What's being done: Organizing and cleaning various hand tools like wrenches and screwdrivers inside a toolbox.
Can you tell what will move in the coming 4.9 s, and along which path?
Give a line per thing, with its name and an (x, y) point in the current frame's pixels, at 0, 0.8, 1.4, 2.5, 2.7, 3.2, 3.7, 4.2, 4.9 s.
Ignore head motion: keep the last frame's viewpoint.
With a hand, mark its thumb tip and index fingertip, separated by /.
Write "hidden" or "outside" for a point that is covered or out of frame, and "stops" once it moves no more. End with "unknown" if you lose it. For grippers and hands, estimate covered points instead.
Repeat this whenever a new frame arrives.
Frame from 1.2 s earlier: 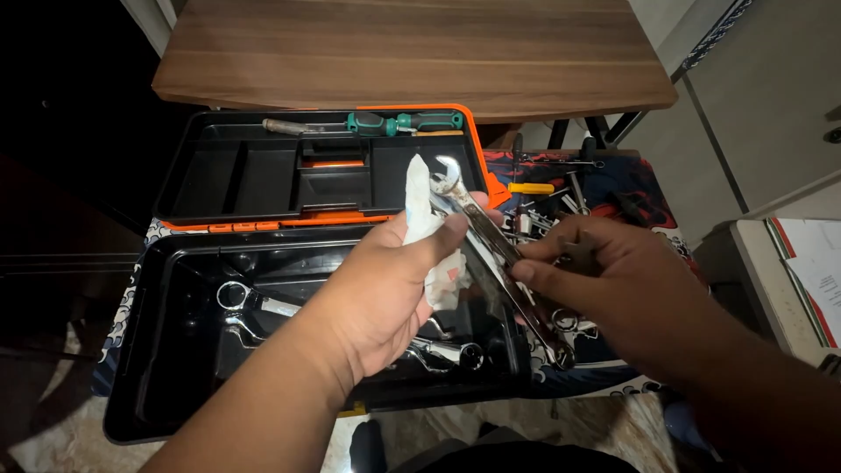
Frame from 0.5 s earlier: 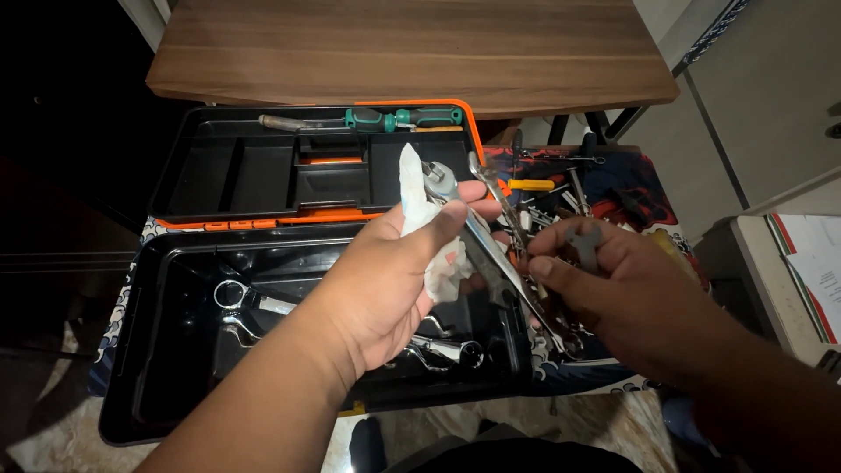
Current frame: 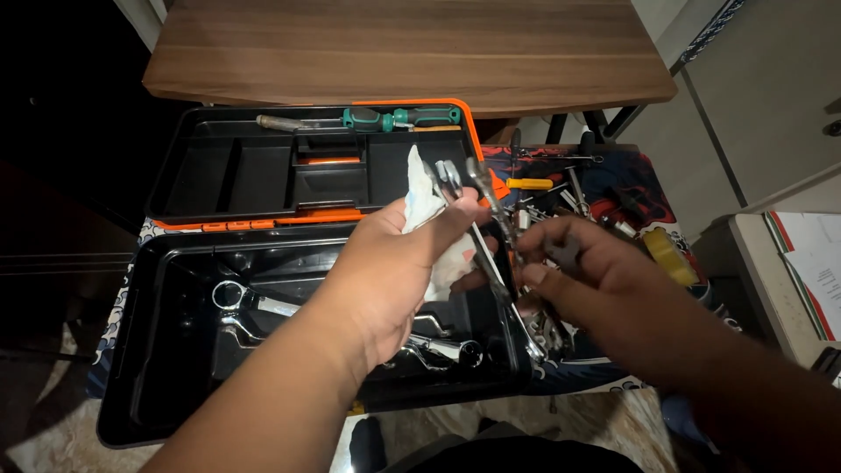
crumpled white wipe: (432, 221) (452, 221) (448, 225) (457, 205) (462, 205) (472, 211) (496, 265) (521, 258) (525, 272)
steel combination wrench: (510, 243) (532, 250) (514, 252) hidden hidden (518, 230) (547, 270) (558, 262) (560, 260)
shiny chrome combination wrench: (489, 263) (505, 290) (503, 273) hidden hidden (523, 263) (542, 280) (553, 267) (556, 269)
left hand: (472, 199)/(485, 210) (498, 229)/(500, 231) (486, 214)/(493, 215) (501, 206)/(499, 213) (503, 211)/(498, 225) (491, 187)/(503, 191) (526, 187)/(543, 211) (555, 182)/(545, 212) (569, 219)/(554, 241)
right hand: (533, 273)/(526, 258) (537, 260)/(510, 253) (523, 262)/(500, 268) (500, 275)/(480, 220) (499, 306)/(482, 282) (529, 274)/(505, 231) (562, 260)/(541, 292) (601, 262)/(554, 269) (573, 287)/(555, 294)

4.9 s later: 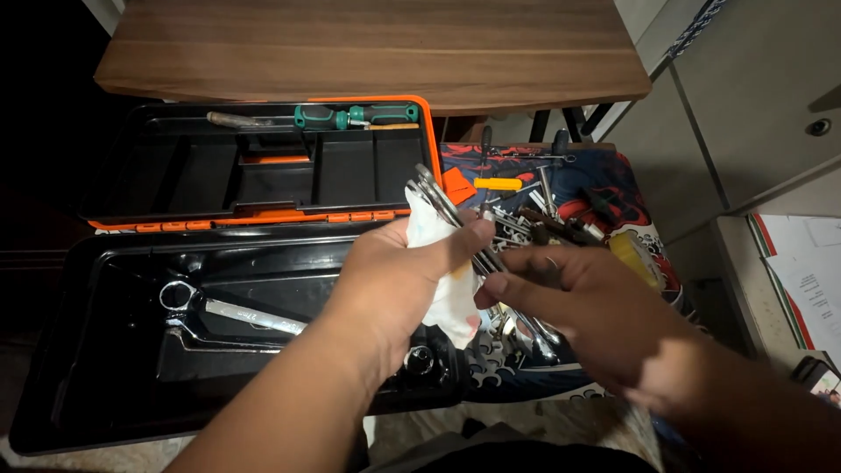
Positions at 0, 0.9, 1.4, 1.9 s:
crumpled white wipe: (444, 269) (589, 353) (549, 321) (379, 246)
steel combination wrench: (484, 258) (636, 330) (615, 289) (460, 212)
shiny chrome combination wrench: (480, 267) (632, 336) (611, 297) (458, 222)
left hand: (484, 215)/(479, 237) (626, 304)/(596, 286) (594, 269)/(566, 232) (426, 219)/(423, 194)
right hand: (497, 285)/(485, 292) (646, 356)/(640, 336) (632, 318)/(623, 293) (493, 249)/(486, 220)

